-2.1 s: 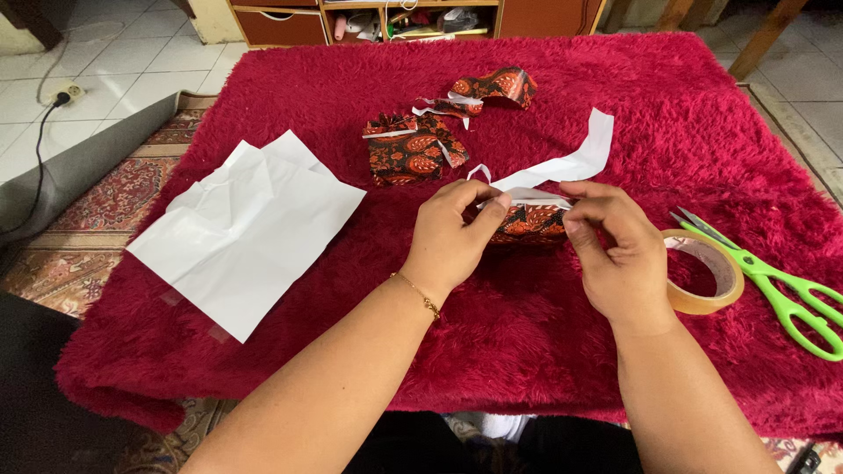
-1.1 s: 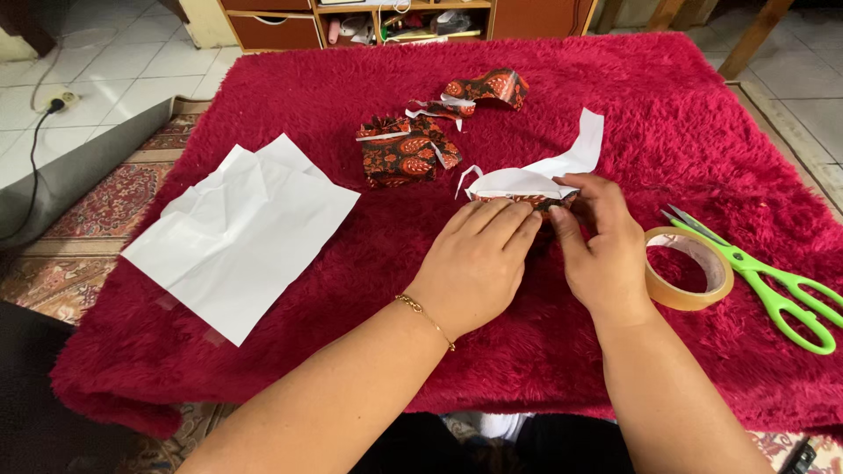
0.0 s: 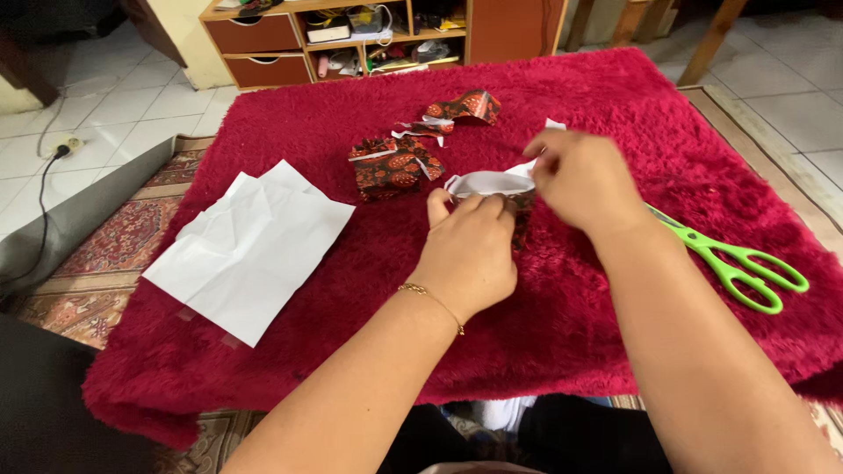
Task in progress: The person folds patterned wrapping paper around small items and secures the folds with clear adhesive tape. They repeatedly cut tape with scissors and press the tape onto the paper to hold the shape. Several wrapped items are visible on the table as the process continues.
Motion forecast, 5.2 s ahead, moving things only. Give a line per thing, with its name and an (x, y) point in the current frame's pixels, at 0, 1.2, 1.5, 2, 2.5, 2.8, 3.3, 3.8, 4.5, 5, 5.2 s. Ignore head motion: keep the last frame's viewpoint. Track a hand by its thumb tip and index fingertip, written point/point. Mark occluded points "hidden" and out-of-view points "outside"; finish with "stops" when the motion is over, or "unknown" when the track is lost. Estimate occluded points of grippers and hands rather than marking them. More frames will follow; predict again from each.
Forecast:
roll of clear adhesive tape: hidden (577, 283) (573, 285) (564, 296) (571, 289) (579, 292) (593, 309) (585, 317) (585, 323) (581, 328) (581, 329)
green-handled scissors: (714, 250) (714, 250) (714, 250) (714, 250) (714, 250) (714, 250) (708, 250) (711, 286) (680, 293) (675, 291) (673, 289)
left hand: (499, 250)/(507, 218) (539, 277)/(537, 256) (534, 277)/(534, 267) (531, 278)/(526, 278) (546, 275)/(547, 270) (560, 268)/(557, 270) (588, 267)/(578, 272) (593, 307)/(591, 279) (599, 306)/(591, 280) (596, 314)/(587, 284) (597, 317)/(588, 281)
right hand: (539, 167)/(533, 151) (584, 323)/(591, 300) (575, 329)/(581, 306) (578, 323)/(576, 301) (580, 317)/(580, 296) (595, 323)/(599, 287) (744, 289)/(747, 261) (744, 336)/(744, 303) (725, 325)/(704, 320) (742, 318)/(699, 283) (738, 316)/(699, 280)

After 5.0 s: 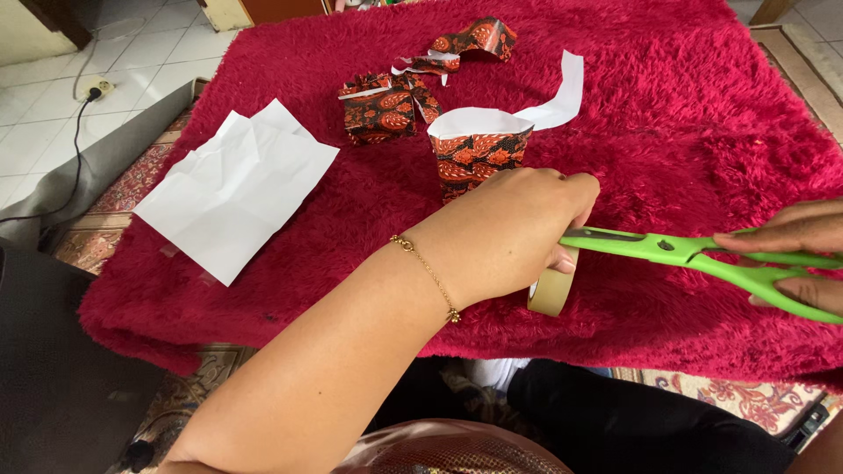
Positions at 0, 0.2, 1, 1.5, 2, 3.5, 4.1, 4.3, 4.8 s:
roll of clear adhesive tape: (552, 276) (552, 277) (551, 257) (643, 198) (645, 190) stops
green-handled scissors: (693, 253) (692, 251) (743, 195) stops
small piece of clear tape: hidden hidden (545, 173) (484, 171) (474, 181) (488, 146) (484, 149) stops
left hand: (570, 263)/(563, 228) (571, 265)/(565, 225) (564, 251)/(540, 174) (462, 203)/(470, 166) (394, 186)/(458, 185) (481, 172)/(456, 113) (460, 148)/(455, 133) stops
right hand: (765, 286)/(720, 244) (761, 284)/(722, 241) (591, 294)/(599, 261) (631, 228)/(634, 202) (497, 196)/(496, 179) (499, 154)/(501, 149) (497, 158)/(497, 157) stops

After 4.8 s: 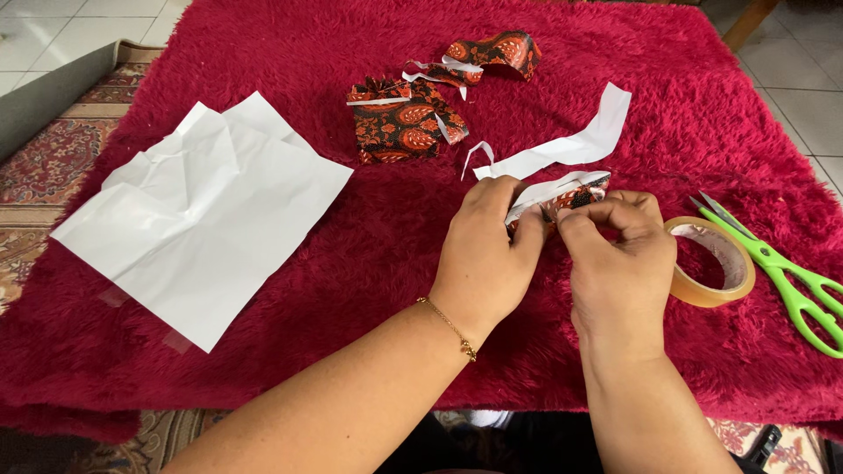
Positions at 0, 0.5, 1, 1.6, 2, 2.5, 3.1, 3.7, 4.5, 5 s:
left hand: (533, 210)/(524, 193) (527, 208)/(517, 196) (532, 213)/(524, 205) (533, 218)/(524, 198) (524, 211)/(524, 183) (550, 226)/(530, 175) (529, 213)/(514, 159) (527, 212)/(518, 159) (526, 212)/(521, 160) (549, 236)/(529, 158)
right hand: (564, 216)/(565, 218) (559, 219)/(562, 218) (550, 214)/(564, 214) (561, 206)/(587, 190) (586, 202)/(605, 172) (549, 194)/(595, 168) (560, 240)/(550, 216) (572, 264)/(550, 205) (549, 226)/(577, 193) (574, 215)/(566, 195)

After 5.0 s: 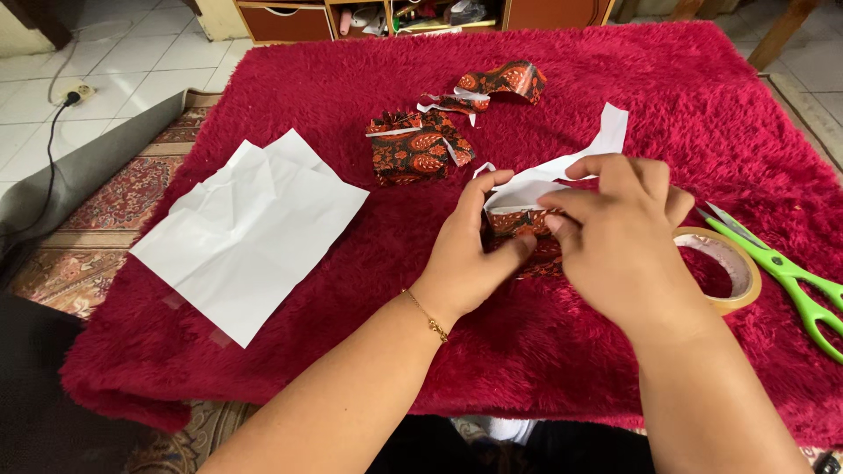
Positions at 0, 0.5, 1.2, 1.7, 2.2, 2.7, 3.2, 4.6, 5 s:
small box in patterned wrapping paper with an open end: (527, 221) (522, 229) (516, 228) (530, 237) (537, 238) (526, 235) stops
roll of clear adhesive tape: (711, 270) (711, 270) (711, 270) (708, 272) (705, 273) (708, 313) (719, 345) (681, 342) (700, 353)
left hand: (531, 246)/(510, 177) (542, 253)/(508, 175) (535, 251)/(518, 180) (519, 225)/(507, 184) (536, 214)/(508, 174) (635, 333)/(641, 284) (642, 346)/(642, 319) (684, 312)/(669, 312) (688, 356)/(675, 317)
right hand: (553, 226)/(545, 208) (543, 223)/(545, 213) (532, 213)/(537, 197) (638, 207)/(670, 204) (702, 321)/(716, 288) (726, 375)/(739, 353) (720, 399)/(730, 381) (670, 366)/(670, 350) outside

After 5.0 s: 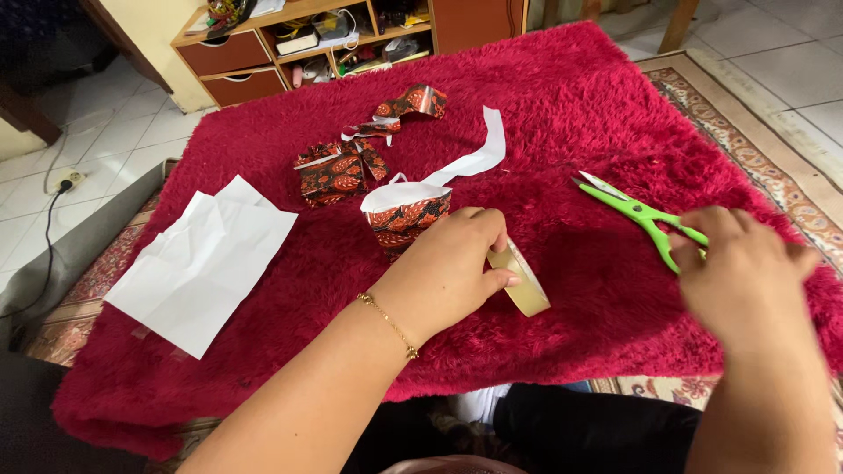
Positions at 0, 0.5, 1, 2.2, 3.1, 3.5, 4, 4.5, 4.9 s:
roll of clear adhesive tape: (519, 276) (519, 278) (517, 273) (519, 281) (494, 270) (556, 220) (563, 219) stops
green-handled scissors: (659, 221) (676, 236) (663, 230) (624, 232) (652, 205) stops
small piece of clear tape: hidden hidden hidden hidden hidden (431, 209) (426, 232) (438, 243) (479, 199)
left hand: (513, 281)/(494, 252) (521, 278)/(502, 247) (517, 275)/(502, 239) (521, 284)/(506, 250) (497, 279)/(482, 213) (446, 274)/(433, 215) (361, 283)/(411, 240) (374, 301)/(416, 251) (402, 273)/(395, 230)
right hand: (677, 241)/(694, 222) (713, 283)/(727, 236) (730, 255)/(696, 206) (683, 243)/(658, 215) (557, 290)/(562, 259) (555, 259)/(556, 238) (463, 255)/(453, 234) (447, 250)/(444, 255) (487, 198)/(480, 199)

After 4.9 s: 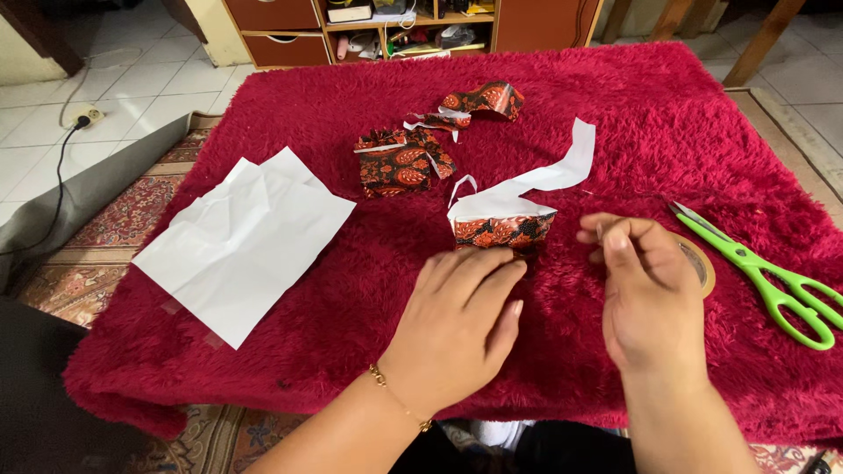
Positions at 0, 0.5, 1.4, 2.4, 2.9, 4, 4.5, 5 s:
small piece of clear tape: (601, 232) (575, 224) (541, 249) (537, 248) (531, 254) stops
left hand: (515, 306)/(517, 256) (506, 280)/(519, 223) (494, 295)/(514, 238) (492, 251)/(510, 207) (497, 247)/(543, 194) (510, 218)/(520, 165) (507, 216)/(515, 210) (504, 216)/(524, 208)
right hand: (611, 232)/(601, 232) (584, 219)/(577, 222) (548, 243)/(551, 243) (546, 245)/(550, 245) (537, 256)/(540, 249) (538, 249)/(541, 250) (532, 253)/(539, 250) (532, 254)/(536, 250)

